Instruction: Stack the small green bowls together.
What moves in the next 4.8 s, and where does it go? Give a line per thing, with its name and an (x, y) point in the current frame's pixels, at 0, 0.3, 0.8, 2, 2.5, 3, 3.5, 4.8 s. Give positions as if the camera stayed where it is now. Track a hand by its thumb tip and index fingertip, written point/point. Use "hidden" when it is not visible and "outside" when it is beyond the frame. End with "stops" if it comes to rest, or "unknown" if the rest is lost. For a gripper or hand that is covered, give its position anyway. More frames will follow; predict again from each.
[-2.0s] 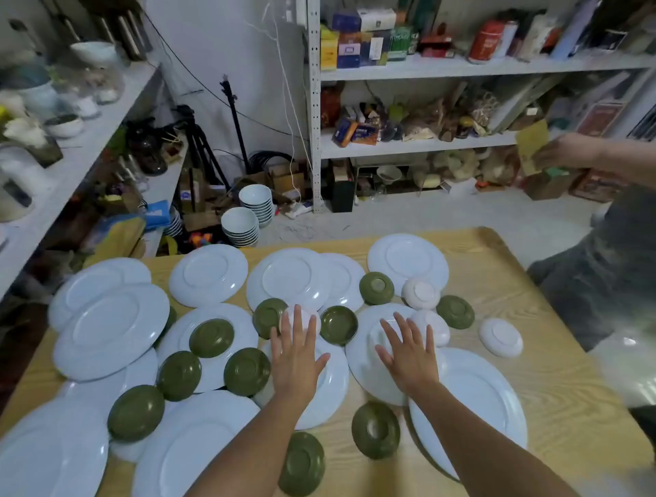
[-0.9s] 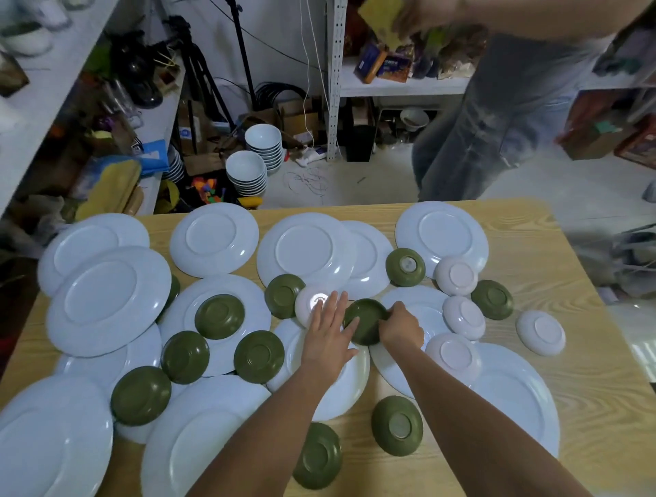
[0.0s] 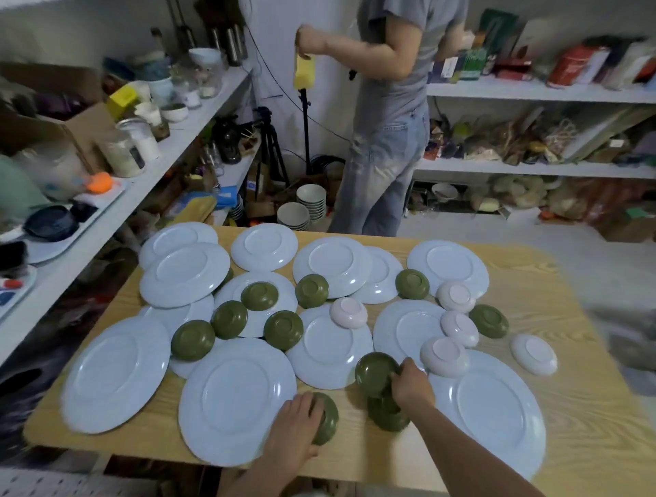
small green bowl: (377, 374) (387, 387) (377, 393) (349, 413) (349, 413) (349, 413) (349, 413) hidden
small green bowl: (388, 411) (388, 411) (388, 411) (388, 411) (388, 407) (387, 406) (401, 378) (345, 414)
left hand: (316, 443)/(320, 393) (315, 441)/(319, 402) (303, 418)/(310, 423) (292, 352)/(273, 327) (297, 344)/(283, 307) (278, 354)/(279, 327) (270, 322)/(271, 327) (235, 392)/(241, 397)
right hand: (396, 372)/(399, 372) (405, 384)/(409, 386) (396, 387)/(400, 388) (379, 416)/(393, 385) (385, 424)/(393, 381) (386, 416)/(401, 379) (414, 421)/(418, 410) (353, 378)/(371, 405)

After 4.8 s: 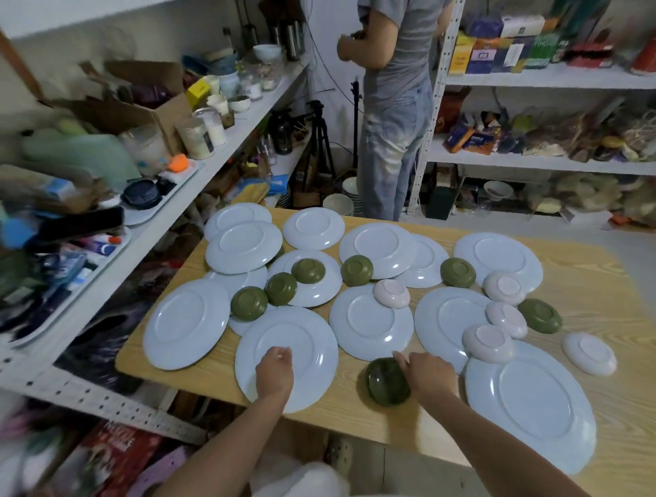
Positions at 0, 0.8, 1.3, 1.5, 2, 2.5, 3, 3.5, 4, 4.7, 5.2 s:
small green bowl: (249, 303) (249, 303) (254, 299) (255, 293) (238, 273) (258, 284) (338, 315) (363, 349) (371, 360) (387, 379) (387, 379)
small green bowl: (281, 288) (281, 288) (280, 284) (280, 285) (280, 287) (316, 280) (406, 339) (394, 383) (390, 384) hidden hidden
left hand: (286, 348)/(290, 355) (250, 315)/(245, 284) (251, 328)/(246, 300) (251, 322)/(246, 298) (227, 271)/(233, 280) (238, 284)/(246, 292) (316, 306)/(321, 321) (341, 335)/(347, 355) (353, 341)/(356, 359) (310, 308)/(303, 308) (286, 290)/(303, 265)
right hand: (395, 350)/(411, 376) (301, 304)/(293, 278) (292, 293)/(275, 266) (288, 289)/(276, 268) (300, 310)/(292, 289) (331, 283)/(332, 287) (429, 339)/(426, 356) (410, 376)/(419, 394) (418, 359)/(433, 387) (397, 319)/(408, 336) (374, 280)/(365, 259)

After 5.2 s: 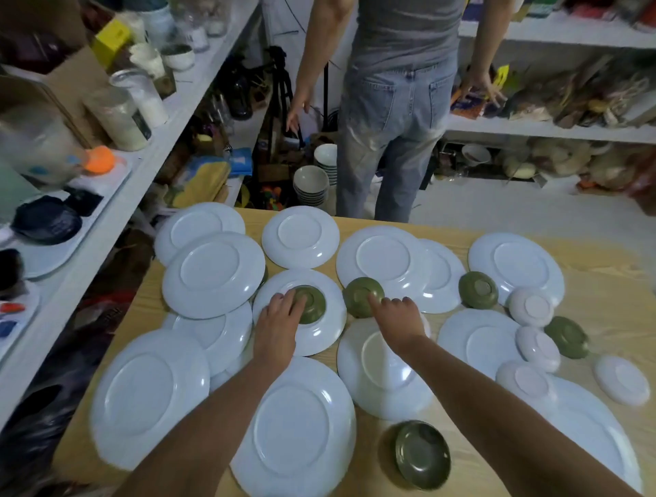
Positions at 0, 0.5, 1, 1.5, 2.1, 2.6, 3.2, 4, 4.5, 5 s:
small green bowl: (308, 303) (308, 303) (308, 303) (306, 304) (305, 297) (294, 287) (387, 389) (422, 458) hidden hidden
small green bowl: (363, 296) (363, 296) (363, 296) (362, 298) (361, 304) (367, 310) (432, 346) (443, 410) (411, 441) (411, 441)
left hand: (280, 338)/(298, 301) (300, 323)/(303, 291) (281, 340)/(291, 316) (297, 314)/(300, 285) (276, 335)/(293, 307) (270, 302)/(270, 289) (362, 382)/(364, 393) (386, 411)/(368, 417) (384, 421)/(365, 419) (410, 366)/(398, 331)
right hand: (392, 318)/(376, 289) (380, 309)/(355, 279) (392, 331)/(372, 299) (395, 338)/(376, 312) (393, 315)/(376, 308) (395, 315)/(391, 311) (463, 340)/(464, 352) (479, 415)/(483, 437) (465, 429)/(480, 458) (543, 380)/(547, 390)

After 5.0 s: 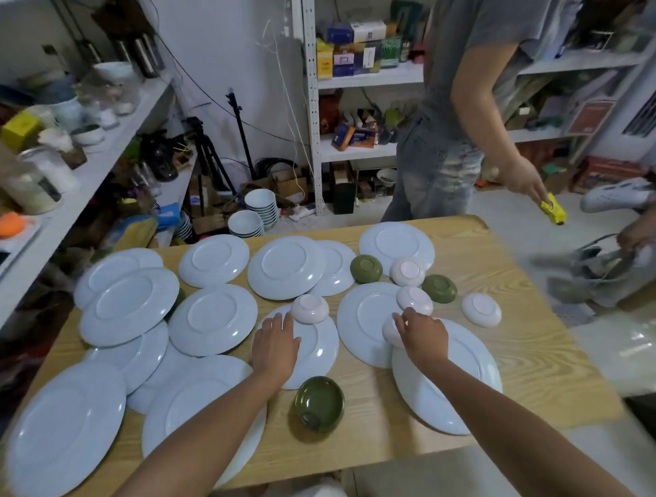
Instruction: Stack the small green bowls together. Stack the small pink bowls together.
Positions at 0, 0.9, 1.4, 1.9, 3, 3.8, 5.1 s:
small green bowl: (366, 268) (366, 268) (370, 269) (375, 254) (306, 366) (322, 414) hidden
small green bowl: (440, 288) (440, 288) (438, 278) (439, 276) (360, 317) (325, 382) (320, 407)
left hand: (298, 331)/(288, 306) (369, 269)/(359, 247) (379, 277)/(363, 249) (387, 256)/(369, 249) (298, 345)/(298, 355) (269, 362)/(273, 383) (317, 322)/(306, 295)
right hand: (397, 312)/(407, 321) (435, 293)/(439, 280) (433, 290)/(449, 267) (442, 291)/(457, 284) (376, 310)/(379, 320) (333, 363)/(339, 375) (389, 337)/(406, 300)

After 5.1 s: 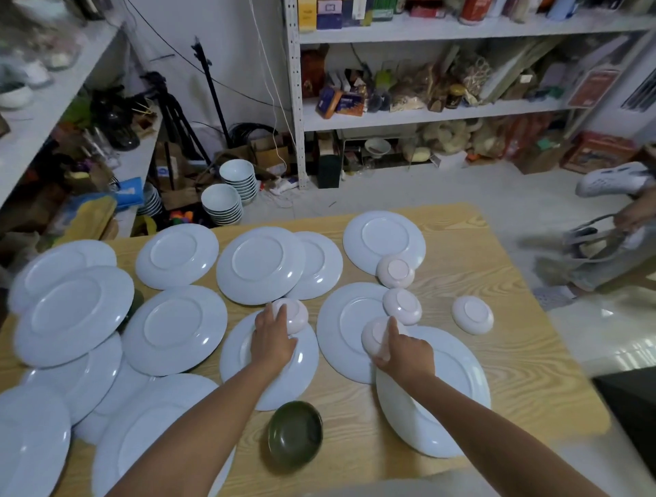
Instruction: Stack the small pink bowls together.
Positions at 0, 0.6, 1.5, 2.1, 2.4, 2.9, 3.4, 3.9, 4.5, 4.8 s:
small pink bowl: (291, 315) (294, 314) (332, 381) (336, 409) hidden hidden hidden hidden hidden hidden
small pink bowl: (381, 337) (374, 336) (389, 349) (355, 385) (347, 402) stops
small pink bowl: (402, 305) (402, 305) (402, 305) (402, 305) (402, 305) (402, 305) (402, 305) (411, 306) (350, 340) (351, 379)
small pink bowl: (473, 314) (473, 314) (473, 314) (473, 314) (473, 314) (473, 314) (473, 314) (462, 313) (475, 307) (431, 303)
left hand: (295, 333)/(282, 301) (286, 324)/(286, 308) (318, 356)/(315, 374) (303, 337)/(302, 350) (310, 333)/(309, 338) (383, 316)/(379, 288) (389, 317)/(398, 293) (369, 339)/(380, 319) (332, 331)/(332, 341) (332, 368)/(330, 375)
right hand: (374, 351)/(394, 308) (377, 369)/(390, 335) (411, 363)/(403, 378) (379, 379)/(384, 396) (373, 358)/(393, 381) (465, 325)/(476, 326) (457, 332)/(484, 303) (458, 327)/(480, 309) (489, 308)/(493, 319) (451, 310)/(450, 318)

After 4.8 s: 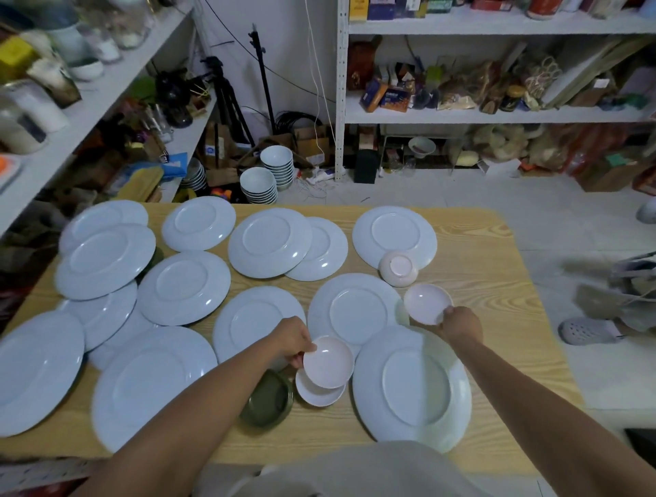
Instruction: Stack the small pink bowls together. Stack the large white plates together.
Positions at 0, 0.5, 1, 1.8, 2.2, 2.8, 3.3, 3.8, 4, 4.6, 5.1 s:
small pink bowl: (328, 362) (318, 379) hidden hidden hidden hidden hidden hidden hidden hidden hidden
small pink bowl: (427, 304) (345, 351) (329, 371) (322, 377) (322, 377) (322, 377) (322, 377) hidden hidden hidden hidden
small pink bowl: (398, 268) (398, 268) (398, 268) (398, 268) (395, 267) (404, 274) (325, 340) (324, 370) stops
left hand: (312, 347)/(308, 353) (311, 323)/(296, 339) (312, 318)/(298, 335) (306, 307)/(293, 293) (299, 308)/(288, 290) (298, 311)/(287, 297) (283, 326)/(273, 312) (288, 326)/(280, 311) (302, 314)/(294, 295) (459, 310)/(433, 280) (533, 295)/(497, 270)
right hand: (445, 314)/(444, 323) (363, 336)/(376, 353) (337, 345)/(365, 355) (415, 285)/(402, 260) (394, 269)/(407, 245) (402, 270)/(410, 265) (351, 353)/(352, 355) (367, 396)/(352, 387) (389, 403)/(364, 366) (543, 359)/(544, 325) (639, 332)/(627, 295)

